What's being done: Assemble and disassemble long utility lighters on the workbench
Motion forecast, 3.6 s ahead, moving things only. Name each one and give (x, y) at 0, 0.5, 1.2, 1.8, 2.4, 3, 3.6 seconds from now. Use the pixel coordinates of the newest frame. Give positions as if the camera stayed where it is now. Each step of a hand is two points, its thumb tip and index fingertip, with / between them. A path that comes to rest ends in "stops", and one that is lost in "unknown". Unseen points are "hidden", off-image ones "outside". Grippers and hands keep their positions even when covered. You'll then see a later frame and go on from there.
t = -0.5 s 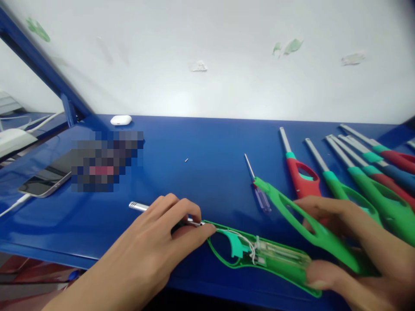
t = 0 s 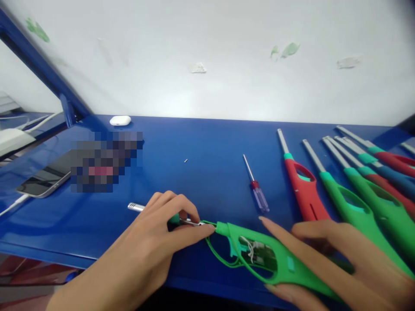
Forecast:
green long utility lighter: (241, 249) (238, 251) (236, 247) (239, 248) (237, 249) (242, 236) (245, 232)
green lighter casing half: (285, 243) (254, 253) (246, 250) (247, 250) (250, 248) (257, 238) (262, 241)
left hand: (164, 228)/(214, 233) (187, 218)/(196, 221) (177, 218)/(210, 225) (188, 226)/(211, 235) (171, 235)/(229, 230) (183, 220)/(227, 222) (184, 220)/(232, 225)

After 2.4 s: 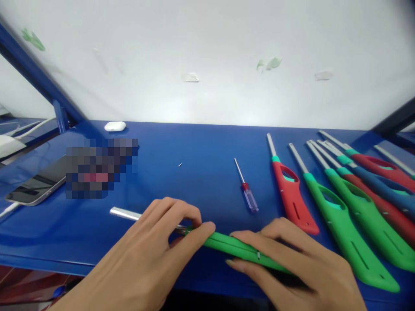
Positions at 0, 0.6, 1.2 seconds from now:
green long utility lighter: (227, 247) (231, 234) (234, 231)
green lighter casing half: (239, 245) (244, 235) (249, 238)
left hand: (165, 236)/(219, 229) (176, 222)/(217, 222) (177, 221)/(221, 224)
right hand: (238, 253)/(233, 237) (252, 244)/(240, 227) (251, 244)/(245, 219)

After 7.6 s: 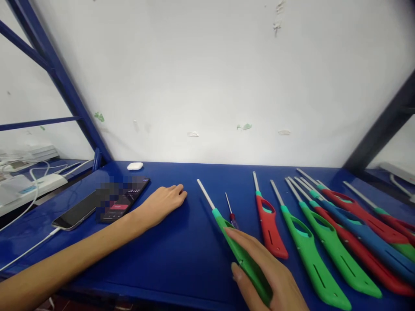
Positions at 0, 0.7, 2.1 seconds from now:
green long utility lighter: hidden (238, 246) (217, 247)
green lighter casing half: hidden (245, 257) (224, 258)
left hand: (182, 207)/(183, 198) (172, 202)/(168, 212) (227, 248)/(229, 254)

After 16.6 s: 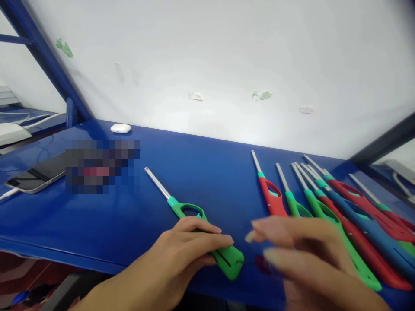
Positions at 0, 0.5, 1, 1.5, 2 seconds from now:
green lighter casing half: (214, 242) (214, 243) (214, 241) (211, 237) (217, 234)
small screwdriver with purple and red handle: hidden hidden (265, 217) (237, 187) (237, 187)
left hand: (211, 252)/(238, 244) (210, 256)/(238, 246) (211, 256)/(237, 268) (178, 210)/(194, 189) (183, 208)/(199, 202)

